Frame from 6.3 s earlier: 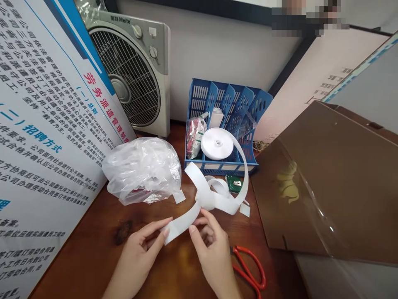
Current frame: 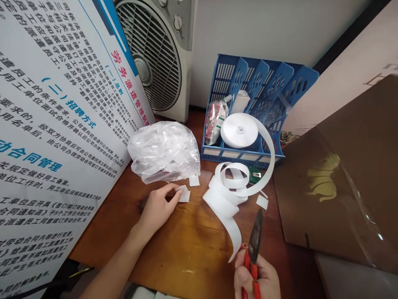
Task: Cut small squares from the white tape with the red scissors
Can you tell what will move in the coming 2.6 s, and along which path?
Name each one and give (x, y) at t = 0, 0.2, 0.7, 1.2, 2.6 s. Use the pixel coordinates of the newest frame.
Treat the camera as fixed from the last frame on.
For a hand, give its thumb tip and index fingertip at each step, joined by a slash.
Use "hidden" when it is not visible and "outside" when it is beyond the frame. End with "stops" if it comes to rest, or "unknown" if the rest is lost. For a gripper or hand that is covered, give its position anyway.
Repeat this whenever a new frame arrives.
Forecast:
red-handled scissors: (253, 253) (257, 253) (248, 248) (240, 245) (252, 241)
small white tape square: (181, 189) (184, 185) (194, 201) (213, 234) (212, 233)
small white tape square: (185, 196) (192, 181) stops
left hand: (182, 190)/(184, 191) (181, 187)/(186, 183) (192, 200)/(195, 204) (221, 230)/(222, 243) (213, 231)/(205, 233)
right hand: (234, 263)/(235, 272) (241, 251)/(239, 261) (232, 244)/(230, 252) (228, 236)/(226, 244) (226, 233)/(235, 246)

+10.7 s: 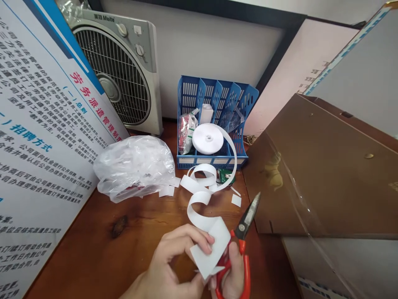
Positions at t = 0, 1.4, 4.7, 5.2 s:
red-handled scissors: (239, 238) (230, 241) hidden hidden
small white tape square: (206, 271) (191, 237) (166, 229) (165, 193)
small white tape square: hidden hidden (170, 231) (165, 195)
left hand: (207, 270)/(215, 264) (195, 236)/(195, 235) (165, 225)/(167, 222) (165, 196)/(169, 195)
right hand: (229, 242)/(212, 260) (203, 235)/(214, 249) unknown

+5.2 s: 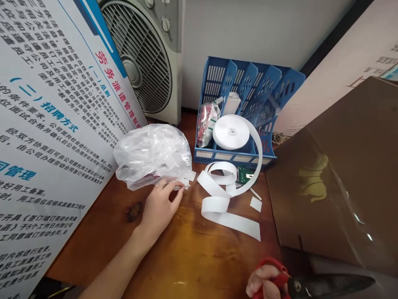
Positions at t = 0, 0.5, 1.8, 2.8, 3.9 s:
red-handled scissors: hidden hidden (278, 274) (288, 276) (275, 257)
small white tape square: (181, 185) (259, 254) (229, 236) (242, 238) (216, 258)
left hand: (180, 189)/(184, 188) (253, 254)/(256, 255) (222, 239)/(227, 245) (237, 237)/(239, 238) (210, 257)/(203, 256)

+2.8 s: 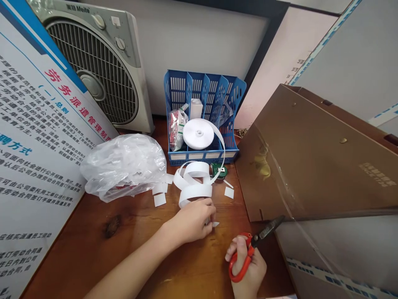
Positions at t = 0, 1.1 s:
red-handled scissors: (252, 244) (233, 229)
long white tape strip: (194, 189) (187, 198)
small white tape square: (215, 224) (187, 243)
left hand: (210, 224)/(212, 225) (181, 244)/(176, 246)
right hand: (235, 236)/(234, 244) (203, 224)/(215, 238)

